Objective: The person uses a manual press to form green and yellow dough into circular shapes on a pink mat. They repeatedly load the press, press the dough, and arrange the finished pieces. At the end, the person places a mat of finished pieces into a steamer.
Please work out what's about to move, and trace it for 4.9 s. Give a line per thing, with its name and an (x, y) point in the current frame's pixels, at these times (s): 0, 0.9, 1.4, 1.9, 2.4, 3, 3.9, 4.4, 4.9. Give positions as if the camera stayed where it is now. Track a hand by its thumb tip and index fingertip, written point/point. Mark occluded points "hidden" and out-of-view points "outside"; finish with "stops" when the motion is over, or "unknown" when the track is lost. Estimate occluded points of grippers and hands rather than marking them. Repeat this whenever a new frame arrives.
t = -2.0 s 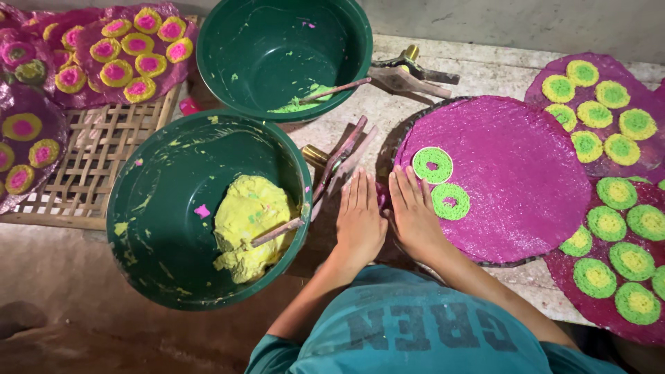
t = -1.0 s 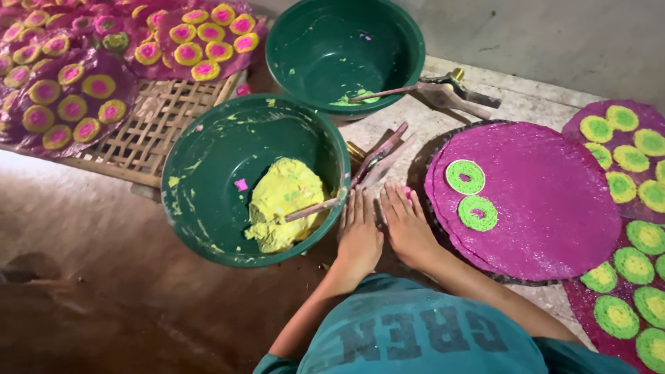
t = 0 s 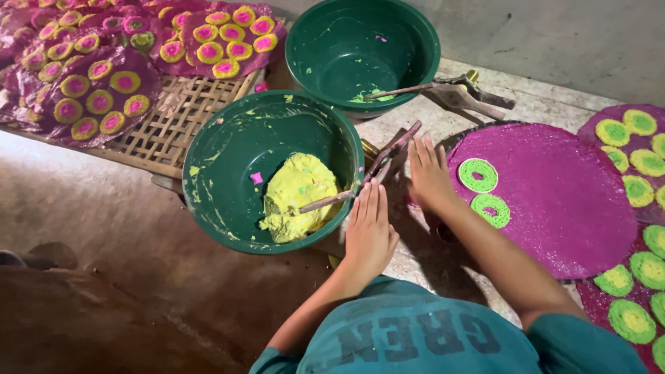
wooden dough press with brass barrel: (384, 158) (461, 220) outside (355, 302) (203, 241) (247, 137) (301, 51) (283, 47) (300, 112)
wooden-handled knife with green dough: (397, 92) (397, 92) (397, 92) (397, 92) (397, 92) (361, 93) (367, 89) (371, 88) (351, 103)
left hand: (390, 228)/(380, 186) (466, 253)/(462, 218) (534, 359)/(562, 335) (326, 319)/(356, 281) (226, 254)/(228, 242) (267, 154)/(270, 144) (320, 56)/(307, 43) (301, 58)/(285, 41) (321, 126)/(314, 101)
right hand: (410, 181)/(415, 145) (513, 262)/(497, 231) outside (499, 201)/(479, 202) (375, 121)/(367, 83) (373, 96)/(370, 91) (387, 90)/(371, 89) (391, 85)/(377, 83) (376, 95)/(364, 92)

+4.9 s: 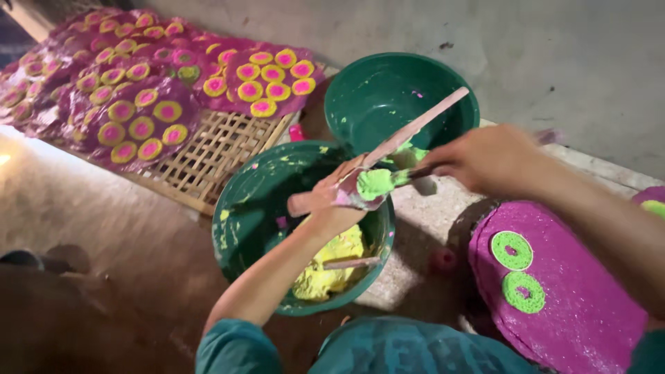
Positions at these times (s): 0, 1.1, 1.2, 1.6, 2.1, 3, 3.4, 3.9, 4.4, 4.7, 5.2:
wooden dough press with brass barrel: (359, 182) (324, 193) (324, 186) (318, 182) (326, 183) (336, 190) (332, 187) (326, 194) (385, 266) (413, 324) (582, 352)
wooden-handled knife with green dough: (410, 175) (371, 223) (379, 234) (375, 223) (400, 176) (427, 179) (413, 166) (421, 156) (428, 155) stops
left hand: (376, 195)/(372, 168) (336, 195)/(320, 171) (333, 196)/(323, 173) (336, 191)/(329, 171) (342, 192)/(323, 155) (342, 216)/(344, 201) (347, 210)/(348, 197) (338, 216)/(340, 200) (390, 295)/(392, 259) (427, 341)/(436, 320) (503, 267)/(506, 247)
right hand: (443, 175)/(427, 167) (395, 252)/(379, 221) (398, 256)/(384, 227) (403, 242)/(391, 218) (427, 202)/(415, 173) (442, 203)/(436, 176) (441, 197)/(430, 171) (420, 152)/(419, 133) (441, 284)/(436, 219) (438, 342)/(437, 296) outside

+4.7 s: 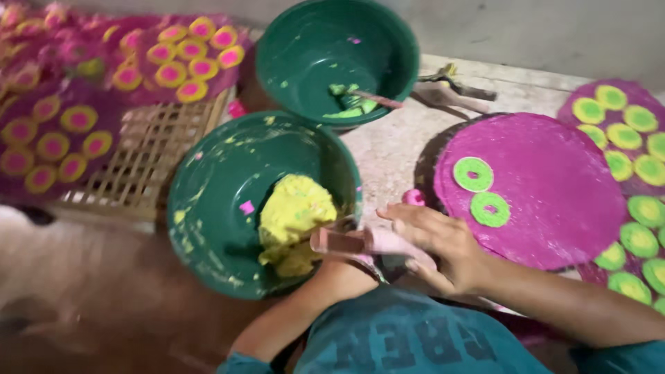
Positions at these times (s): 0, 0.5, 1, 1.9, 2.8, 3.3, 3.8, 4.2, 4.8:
wooden dough press with brass barrel: (379, 251) (537, 232) outside (660, 232) (532, 157) (508, 147) (515, 147) (495, 153) (632, 152)
round tray with pink mat: (528, 192) (543, 193) (517, 185) (527, 187) stops
left hand: (398, 264)/(403, 243) (457, 177)/(457, 158) (428, 216)/(418, 197) (474, 198)/(460, 142) (466, 115)/(485, 93) (430, 103)/(448, 97) (444, 104)/(460, 99) (426, 105)/(444, 103) (468, 206)/(479, 151)
right hand: (403, 260)/(389, 215) (543, 318)/(529, 285) (658, 315)/(661, 281) (615, 296)/(604, 264) (588, 170)/(552, 213) (552, 155)/(529, 194) (555, 159)/(553, 195) (530, 165)/(525, 203) outside/(609, 189)

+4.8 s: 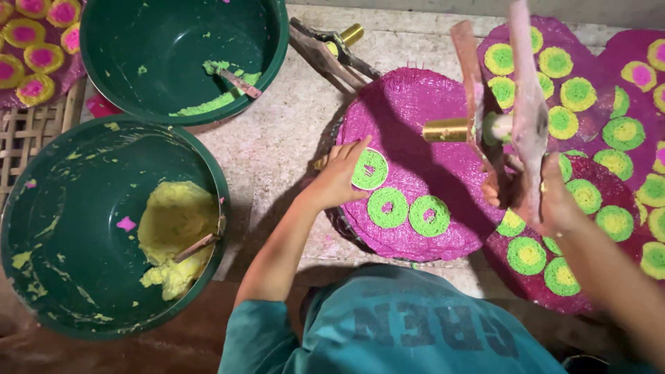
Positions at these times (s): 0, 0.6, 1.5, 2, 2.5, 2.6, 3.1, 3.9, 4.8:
wooden dough press with brass barrel: (501, 127) (541, 152) (544, 178) (553, 187) (535, 178) (534, 179) (533, 185) (397, 147) (373, 142)
thin white ring mold: (368, 168) (372, 129) (366, 171) (362, 169) (231, 118) (232, 111) (369, 166) stops
left hand: (366, 197)/(367, 138) (368, 137)/(351, 90) (386, 207)/(392, 185) (348, 190)/(353, 179) (245, 125)/(243, 121) (259, 132)/(255, 126) (363, 188)/(370, 182) (298, 97)/(328, 100) (281, 97)/(305, 107)
right hand: (565, 157)/(488, 166) (595, 199)/(511, 185) (588, 229)/(512, 206) (596, 237)/(523, 218) (584, 228)/(507, 206) (582, 229)/(506, 206) (577, 233)/(507, 210) (435, 149)/(439, 187) (400, 153)/(402, 162)

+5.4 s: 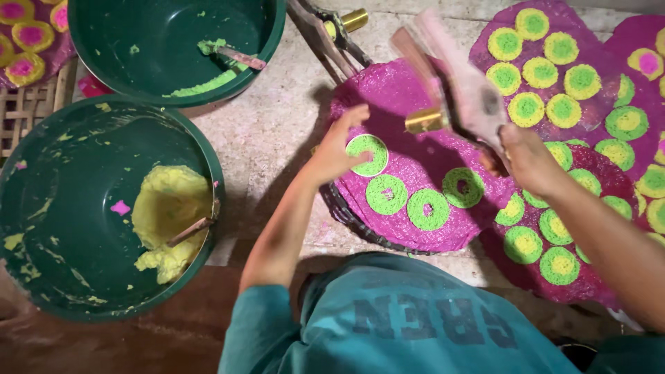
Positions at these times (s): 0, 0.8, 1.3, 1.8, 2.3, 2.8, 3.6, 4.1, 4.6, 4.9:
wooden dough press with brass barrel: (462, 106) (511, 161) outside (299, 348) (91, 177) (98, 60) (39, 57) (112, 123) (69, 100) (105, 92)
wooden-handled knife with green dough: (235, 55) (235, 55) (235, 55) (235, 55) (235, 55) (236, 47) (217, 73) (182, 113) (202, 106) (133, 59)
thin white ring mold: (366, 155) (382, 109) stops
left hand: (374, 149)/(367, 107) (442, 178)/(474, 117) (432, 360)/(446, 336) (282, 351)/(282, 323) (114, 207)/(124, 183) (122, 72)/(118, 64) (69, 52)/(48, 38) (127, 127)/(110, 90) (101, 105)/(77, 86) (134, 100)/(111, 82)
right hand: (504, 122)/(484, 152) (515, 226)/(512, 217) outside/(512, 330) (371, 338)/(361, 312) (110, 64)/(46, 36) (244, 45)/(228, 47) (194, 63)/(182, 63) (150, 121)/(126, 112) (203, 131)/(195, 133) (175, 112)/(113, 82)

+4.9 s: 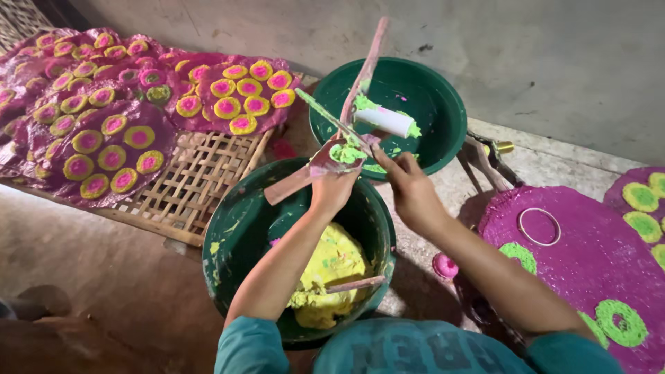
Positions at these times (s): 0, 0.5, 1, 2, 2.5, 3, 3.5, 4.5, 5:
wooden dough press with brass barrel: (341, 151) (332, 139) (340, 155) (415, 212) (508, 307) outside outside outside (595, 323)
wooden-handled knife with green dough: (348, 132) (379, 170) (380, 173) (390, 136) (390, 136) (390, 136) (390, 136) (390, 136) hidden
thin white ring mold: (539, 226) (539, 226) (539, 226) (539, 226) (539, 226) (539, 226) (539, 226) (520, 291) (549, 297)
round tray with pink mat: (574, 278) (574, 278) (574, 278) (574, 278) (574, 278) (574, 278) (551, 295) (585, 304) (585, 304)
left hand: (357, 162)/(348, 145) (339, 149)/(324, 119) (341, 160)/(339, 134) (393, 229)/(397, 219) (493, 315)/(493, 289) outside (487, 235)/(472, 220) (498, 323)/(515, 306) (510, 229)/(561, 223)
right hand: (399, 182)/(380, 150) (413, 197)/(405, 174) (426, 192)/(395, 166) (611, 257)/(608, 194) (609, 362)/(654, 331) outside outside outside (654, 348)/outside

